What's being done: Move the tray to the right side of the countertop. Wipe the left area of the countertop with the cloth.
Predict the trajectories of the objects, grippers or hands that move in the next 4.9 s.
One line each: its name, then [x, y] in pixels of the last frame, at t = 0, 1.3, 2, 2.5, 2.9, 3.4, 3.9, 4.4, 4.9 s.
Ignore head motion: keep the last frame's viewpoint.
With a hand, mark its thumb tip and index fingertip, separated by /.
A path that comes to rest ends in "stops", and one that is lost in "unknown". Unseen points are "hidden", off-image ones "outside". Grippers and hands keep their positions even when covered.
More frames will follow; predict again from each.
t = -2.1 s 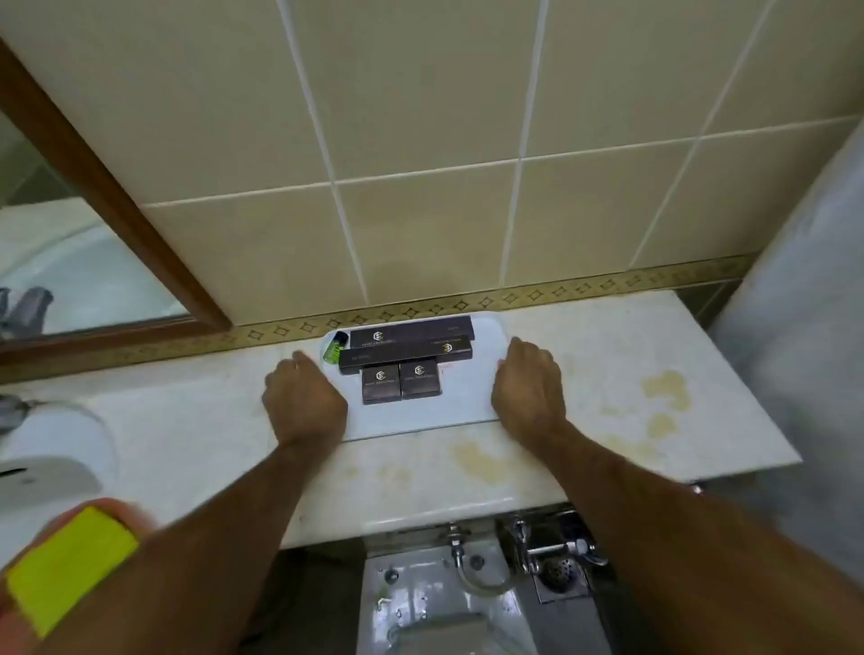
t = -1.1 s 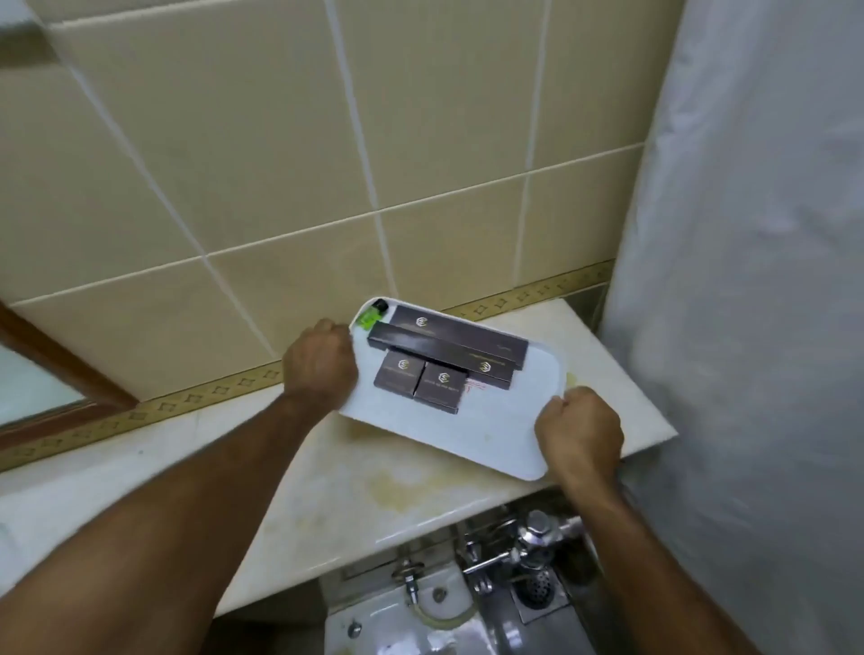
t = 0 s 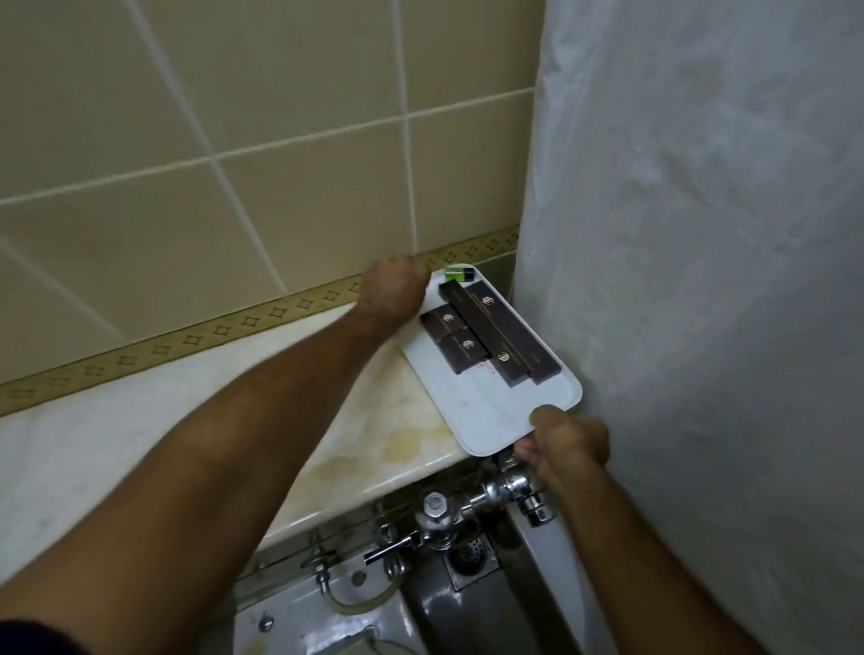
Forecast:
yellow cleaning cloth: hidden outside outside [44, 558] [191, 451] [357, 369] [354, 449] [359, 442] [140, 524]
left hand: [406, 279]/[410, 279] outside outside outside [33, 525]/[26, 490] [33, 520]/[24, 484] [33, 521]/[25, 487] [25, 522]/[17, 489] outside
right hand: [529, 422]/[529, 430] outside [46, 583]/[64, 565] outside [145, 451]/[163, 408] [326, 364]/[339, 335] [329, 444]/[355, 405] [340, 432]/[348, 389] [106, 520]/[146, 462]

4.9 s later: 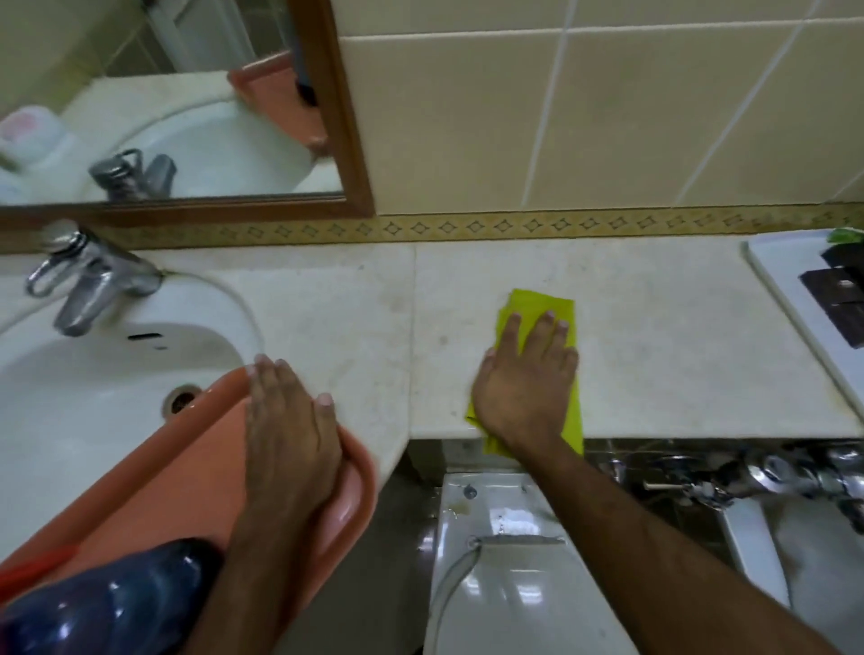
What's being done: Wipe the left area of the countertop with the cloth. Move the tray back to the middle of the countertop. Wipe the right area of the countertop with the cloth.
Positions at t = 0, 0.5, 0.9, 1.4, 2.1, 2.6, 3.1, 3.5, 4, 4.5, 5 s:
white tray with boxed toiletries: [826, 308] [826, 308] [826, 308] [849, 341] [822, 314] [582, 298] [568, 293] stops
yellow cleaning cloth: [532, 373] [394, 407] [431, 390] [431, 390] [431, 390] [431, 390] [410, 420] [488, 423] outside [820, 365] [831, 285]
left hand: [321, 398]/[277, 364] [323, 401]/[279, 376] [629, 305]/[571, 263] [779, 256]/[760, 255] [686, 272]/[682, 279] [486, 335]/[478, 348] [401, 316]/[365, 291] [487, 362]/[449, 343] [856, 311]/[806, 272] [685, 299]/[645, 265] [678, 299]/[642, 264]
right hand: [494, 358]/[522, 322] [397, 405]/[383, 374] [792, 390]/[766, 390] outside outside [690, 285]/[696, 288] [655, 272]/[666, 276] [524, 432]/[529, 371] [829, 405]/[814, 384] [747, 359]/[748, 320] [754, 278]/[730, 255]

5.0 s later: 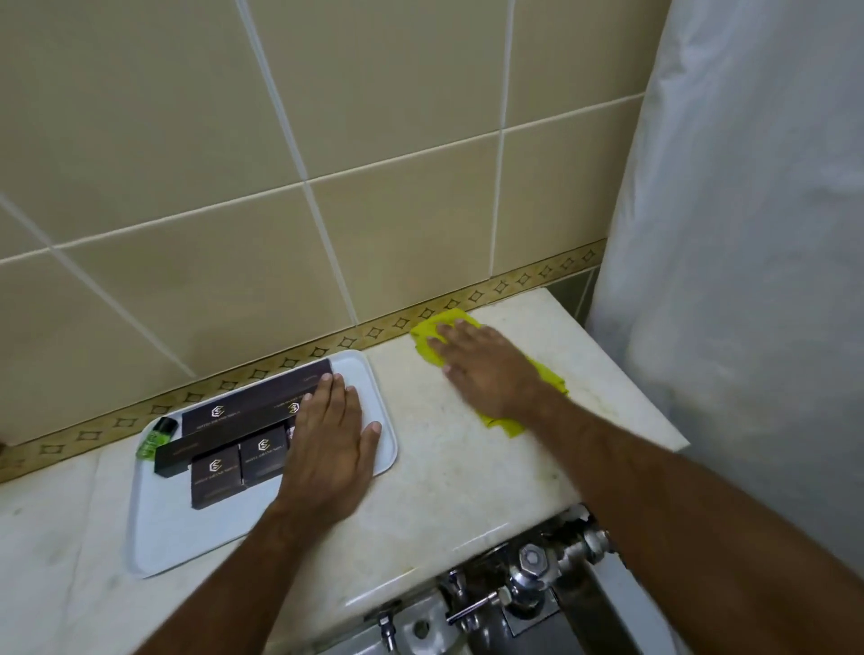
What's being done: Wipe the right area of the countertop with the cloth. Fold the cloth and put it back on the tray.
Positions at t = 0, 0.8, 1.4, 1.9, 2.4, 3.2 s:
yellow cleaning cloth: [483, 370] [542, 496] outside outside outside outside
left hand: [373, 423]/[349, 387] [345, 430]/[314, 392] outside outside outside outside
right hand: [449, 368]/[437, 343] [504, 473]/[514, 431] outside/[104, 638] outside outside outside

